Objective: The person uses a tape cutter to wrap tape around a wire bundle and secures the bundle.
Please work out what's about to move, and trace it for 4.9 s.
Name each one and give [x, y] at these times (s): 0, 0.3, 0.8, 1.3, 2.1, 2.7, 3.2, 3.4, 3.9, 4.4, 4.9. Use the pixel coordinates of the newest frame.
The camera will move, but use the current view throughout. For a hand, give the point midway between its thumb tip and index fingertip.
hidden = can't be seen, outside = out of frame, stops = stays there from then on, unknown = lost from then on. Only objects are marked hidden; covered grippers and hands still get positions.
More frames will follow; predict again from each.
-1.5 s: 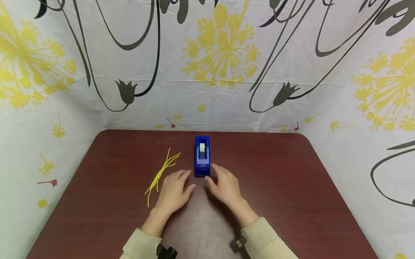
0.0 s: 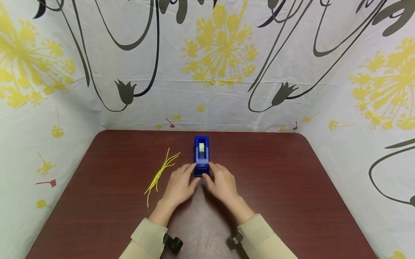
right hand: [210, 168] [210, 168] [208, 167] [207, 164] [206, 163] [207, 156] [207, 160] [207, 161] [205, 162] [206, 165] [206, 168]

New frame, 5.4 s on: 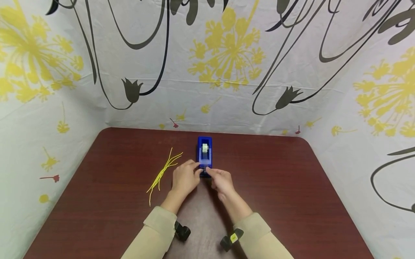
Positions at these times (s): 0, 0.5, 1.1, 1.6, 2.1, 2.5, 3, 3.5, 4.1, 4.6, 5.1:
right hand: [209, 169] [209, 171] [211, 173] [211, 175] [209, 175] [209, 174] [209, 177] [209, 177] [209, 176] [209, 178] [209, 180]

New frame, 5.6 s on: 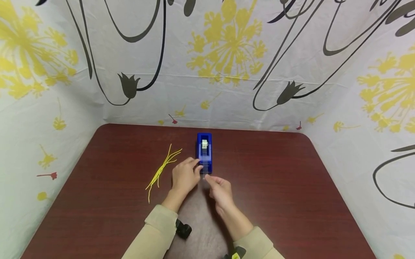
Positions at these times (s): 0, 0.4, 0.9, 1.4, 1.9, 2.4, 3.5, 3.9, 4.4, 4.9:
right hand: [208, 178] [209, 178] [209, 179] [209, 179] [210, 181] [210, 183] [211, 185] stops

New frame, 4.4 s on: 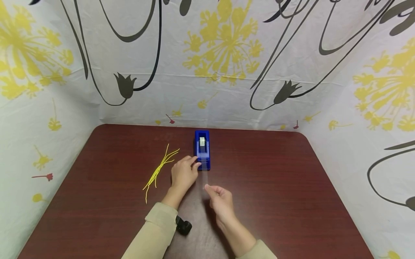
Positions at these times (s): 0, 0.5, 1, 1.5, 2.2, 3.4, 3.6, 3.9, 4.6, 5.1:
left hand: [203, 159] [203, 159] [203, 159] [203, 159] [190, 160] [163, 169] [160, 173] [157, 177] [152, 182] [149, 182]

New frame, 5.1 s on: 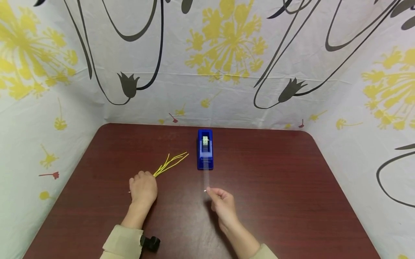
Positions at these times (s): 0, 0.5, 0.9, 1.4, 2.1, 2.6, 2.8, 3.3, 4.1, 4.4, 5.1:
yellow wire bundle: [160, 170] [157, 170] [158, 170] [162, 171] [163, 175] [165, 178] [167, 180] [172, 182] [183, 186] [187, 186] [195, 185]
left hand: [152, 181] [155, 178] [154, 177] [158, 178] [157, 181] [159, 183] [162, 184] [168, 187] [178, 190] [181, 191] [190, 187]

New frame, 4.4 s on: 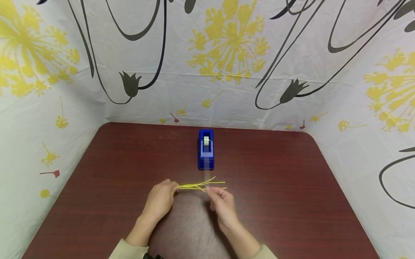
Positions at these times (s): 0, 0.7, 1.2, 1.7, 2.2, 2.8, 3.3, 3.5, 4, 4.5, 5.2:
yellow wire bundle: [187, 186] [196, 185] [203, 186] [206, 187] stops
left hand: [182, 191] [191, 187] [197, 187] [200, 189] stops

